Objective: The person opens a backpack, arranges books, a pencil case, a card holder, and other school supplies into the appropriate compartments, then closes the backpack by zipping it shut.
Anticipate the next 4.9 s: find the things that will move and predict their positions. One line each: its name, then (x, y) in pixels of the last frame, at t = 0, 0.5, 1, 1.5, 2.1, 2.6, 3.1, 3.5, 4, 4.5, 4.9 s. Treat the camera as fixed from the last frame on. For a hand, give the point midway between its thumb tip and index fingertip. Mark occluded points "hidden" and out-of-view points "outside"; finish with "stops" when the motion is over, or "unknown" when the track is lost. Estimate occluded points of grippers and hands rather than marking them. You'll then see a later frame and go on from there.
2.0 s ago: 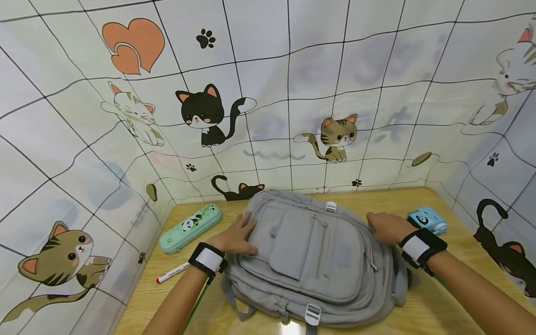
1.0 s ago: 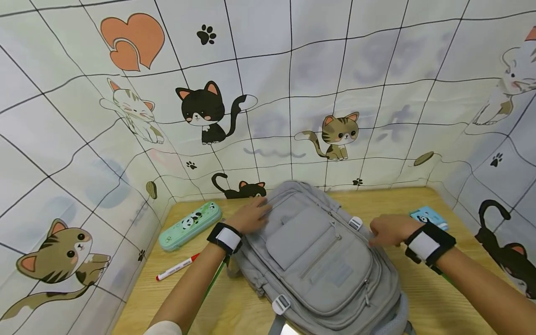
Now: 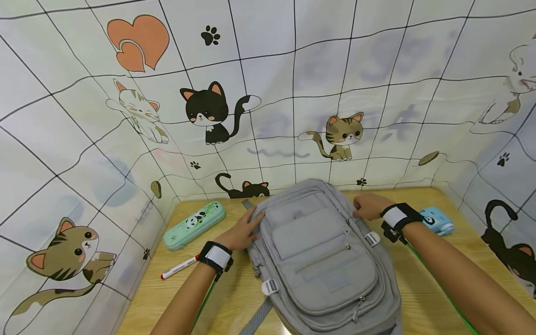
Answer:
left hand: (265, 224) (279, 206) (281, 203) (328, 299) (329, 301) (307, 294) (292, 291) (295, 291) (286, 288) (271, 280) (263, 268)
right hand: (360, 215) (377, 232) (376, 228) (349, 284) (347, 294) (347, 295) (348, 293) (326, 292) (326, 288) stops

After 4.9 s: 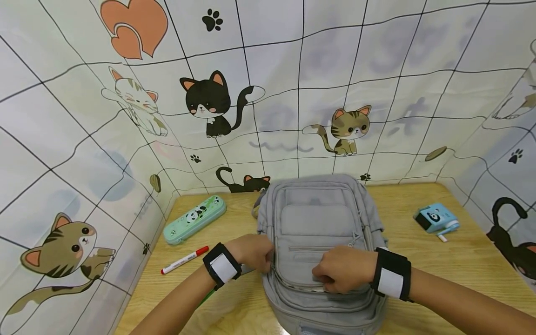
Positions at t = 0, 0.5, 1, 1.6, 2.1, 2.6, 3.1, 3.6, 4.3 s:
blue pencil sharpener: (435, 219) (435, 219) (435, 219) (435, 219) (435, 219) (433, 219) (431, 219) (402, 218) (342, 217)
left hand: (265, 265) (266, 248) (270, 232) (298, 222) (314, 224) (312, 208) (310, 206) (309, 203) (308, 201)
right hand: (332, 286) (336, 284) (339, 279) (334, 233) (328, 210) (379, 194) (427, 217) unknown

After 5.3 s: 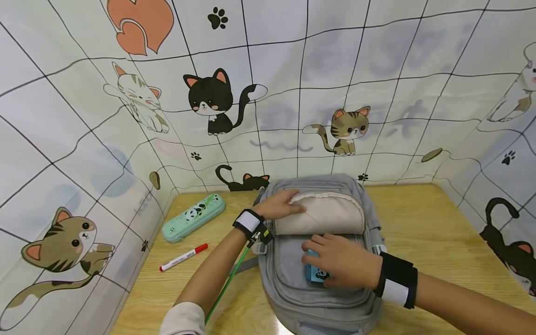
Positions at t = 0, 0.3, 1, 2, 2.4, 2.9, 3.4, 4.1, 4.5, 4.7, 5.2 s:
mint green panda pencil case: (194, 218) (194, 218) (194, 218) (194, 218) (198, 216) (199, 215) (252, 221) (348, 275) (351, 273) (353, 274) (348, 257)
blue pencil sharpener: (317, 266) (313, 253) (306, 232) stops
left hand: (307, 199) (309, 199) (314, 204) (294, 199) (220, 200) (211, 211) (259, 224) (356, 279) (356, 276) (357, 277) (356, 268)
right hand: (317, 274) (315, 263) (319, 235) (329, 199) (329, 199) stops

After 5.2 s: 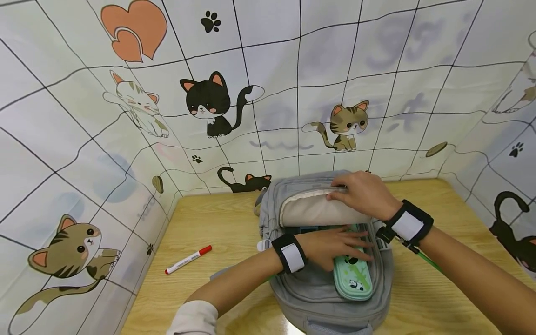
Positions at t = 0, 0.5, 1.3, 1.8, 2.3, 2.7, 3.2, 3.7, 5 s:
mint green panda pencil case: (351, 255) (348, 252) (342, 239) (342, 239) (342, 239) (342, 239) (342, 239) (342, 239) hidden
white marker with red cap: (188, 260) (188, 260) (188, 260) (193, 256) (210, 245) (304, 254) (315, 260) (311, 255) hidden
left hand: (360, 266) (369, 285) (330, 250) (213, 252) (222, 248) (307, 254) (321, 260) (271, 240) (278, 236)
right hand: (333, 194) (333, 196) (331, 199) (329, 198) (330, 199) (330, 201) (331, 202) (332, 211) (281, 210)

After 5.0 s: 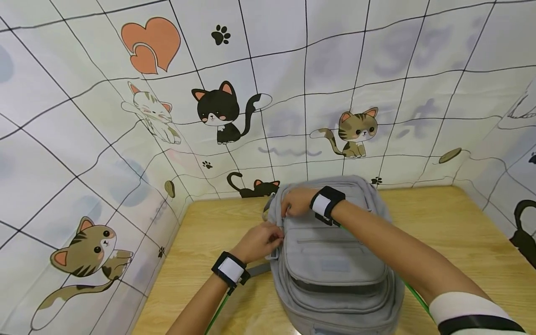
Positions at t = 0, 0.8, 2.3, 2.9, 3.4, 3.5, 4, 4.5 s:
left hand: (286, 241) (288, 269) (301, 284) (302, 284) (306, 287) (314, 290) (324, 290) (322, 291)
right hand: (289, 215) (288, 217) (321, 288) (333, 307) (365, 312) (363, 309) (369, 300) (389, 291)

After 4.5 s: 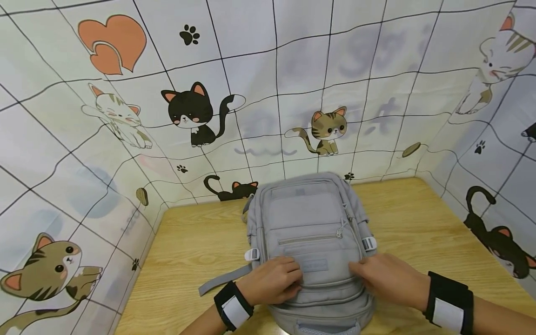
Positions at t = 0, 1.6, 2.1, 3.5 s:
gray backpack: (310, 248) (313, 245) (312, 245) (325, 250)
right hand: (365, 280) (355, 220) (339, 261) (373, 235)

